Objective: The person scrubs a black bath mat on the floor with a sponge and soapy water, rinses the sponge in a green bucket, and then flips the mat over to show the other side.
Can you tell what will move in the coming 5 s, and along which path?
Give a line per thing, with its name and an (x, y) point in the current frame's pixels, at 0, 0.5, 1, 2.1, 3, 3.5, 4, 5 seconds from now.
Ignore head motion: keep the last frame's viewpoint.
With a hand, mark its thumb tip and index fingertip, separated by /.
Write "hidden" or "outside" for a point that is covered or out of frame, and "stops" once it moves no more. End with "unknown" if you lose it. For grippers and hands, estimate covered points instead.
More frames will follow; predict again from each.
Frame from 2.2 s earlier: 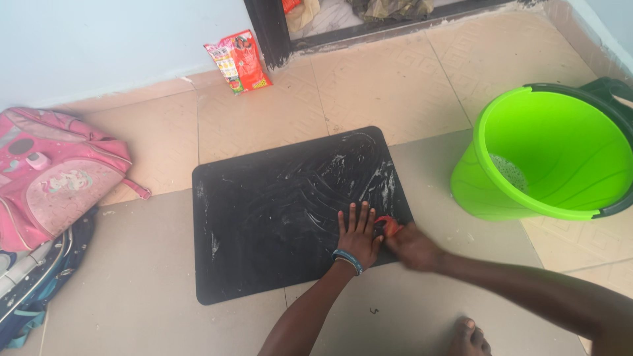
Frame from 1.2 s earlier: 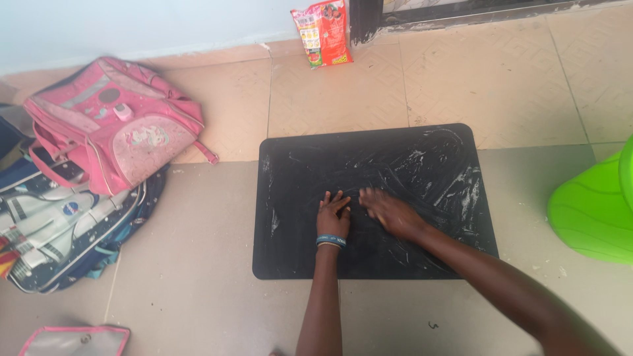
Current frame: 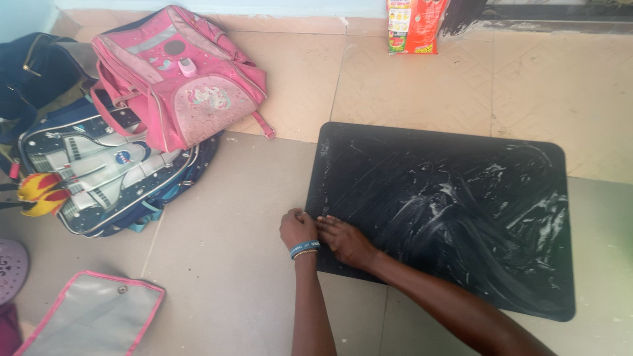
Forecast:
red-orange sponge: hidden hidden (382, 227) hidden hidden (366, 264) (373, 272) hidden
left hand: (302, 214)/(298, 210) (305, 219)/(302, 224) (309, 225)/(290, 229) (382, 234)/(331, 205) (347, 229)/(347, 200) (339, 211)/(336, 194) (322, 195)/(336, 192) (316, 197)/(313, 199)
right hand: (333, 242)/(315, 229) (329, 237)/(311, 218) (393, 226)/(384, 214) (408, 302)/(389, 293) (350, 269)/(339, 267) (376, 280)/(359, 278) (377, 288)/(362, 283) (315, 250)/(309, 246)

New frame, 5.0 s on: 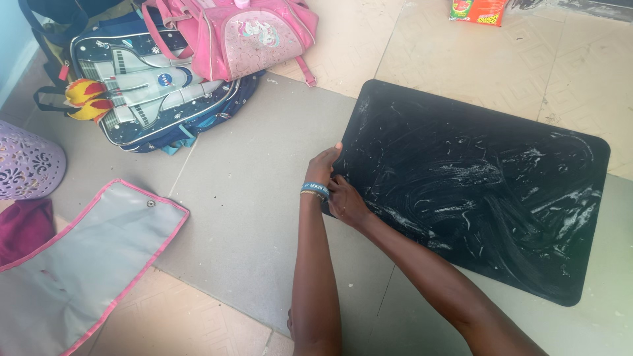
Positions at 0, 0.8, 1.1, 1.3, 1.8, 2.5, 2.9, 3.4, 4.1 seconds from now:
red-orange sponge: hidden hidden hidden hidden hidden hidden (391, 200) (401, 198) (424, 227)
left hand: (339, 148)/(336, 153) (327, 152)/(322, 156) (321, 154)/(321, 161) (320, 158)/(320, 162) (327, 174)/(321, 163) (345, 178)/(338, 170) (358, 185)/(336, 166) (393, 201)/(335, 175) (397, 198)/(348, 168)
right hand: (330, 199)/(325, 194) (342, 223)/(332, 220) (341, 207)/(330, 203) (350, 156)/(338, 151) (349, 207)/(336, 198) (369, 210)/(357, 200) (396, 222)/(386, 207) (405, 208)/(398, 200) (433, 246)/(421, 229)

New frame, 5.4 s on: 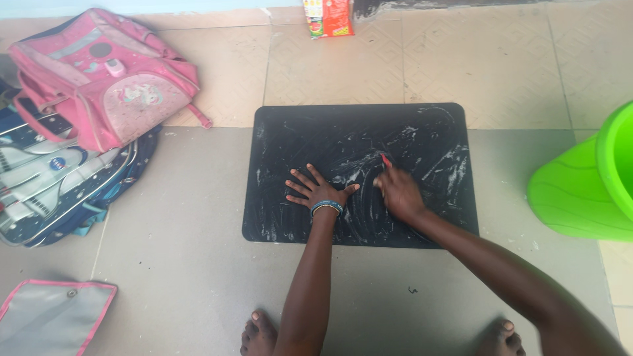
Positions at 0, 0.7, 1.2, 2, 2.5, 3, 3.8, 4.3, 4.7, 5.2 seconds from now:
black and grey bath mat: (360, 174) (360, 174) (360, 174) (365, 179) (393, 176) (395, 179) (383, 155) (426, 120) (374, 173) (382, 182)
red-orange sponge: (386, 163) (408, 200) (419, 194) (370, 196) (364, 187) (368, 165) (380, 83) hidden hidden hidden
left hand: (359, 188)/(305, 166) (403, 190)/(353, 162) (397, 200)/(361, 163) (266, 190)/(249, 192) (363, 203)/(354, 192) (349, 186)/(345, 180) (354, 179)/(363, 186) (291, 169)/(281, 150) (282, 188)/(263, 186) (271, 196)/(261, 193)
right hand: (380, 186)/(379, 183) (411, 223)/(409, 215) (429, 180)/(432, 188) (363, 192)/(369, 200) (364, 170)/(364, 179) (374, 174)/(371, 173) (337, 93)/(382, 108) outside/(554, 4) (459, 155)/(461, 160) (485, 184)/(502, 172)

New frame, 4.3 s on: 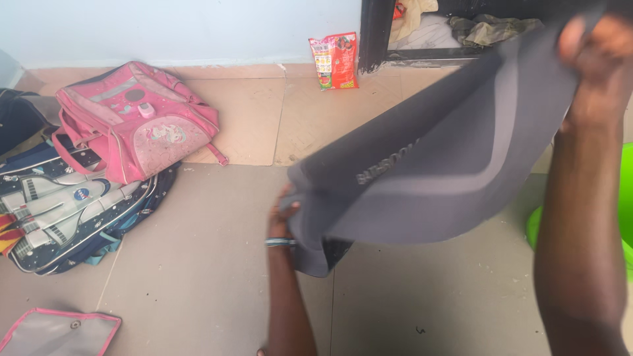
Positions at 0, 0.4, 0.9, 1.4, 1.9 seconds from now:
black and grey bath mat: (435, 163) (380, 212) (389, 221) (385, 240) (382, 235)
red-orange sponge: hidden hidden hidden (404, 208) (373, 225)
left hand: (300, 204)/(291, 185) (288, 223)/(269, 220) (277, 230)/(266, 227) (279, 207)/(269, 211) (357, 222)/(339, 199)
right hand: (531, 55)/(546, 72) (462, 199)/(464, 204) (489, 228)/(504, 218) (400, 217)/(406, 203) (370, 234)/(376, 219)

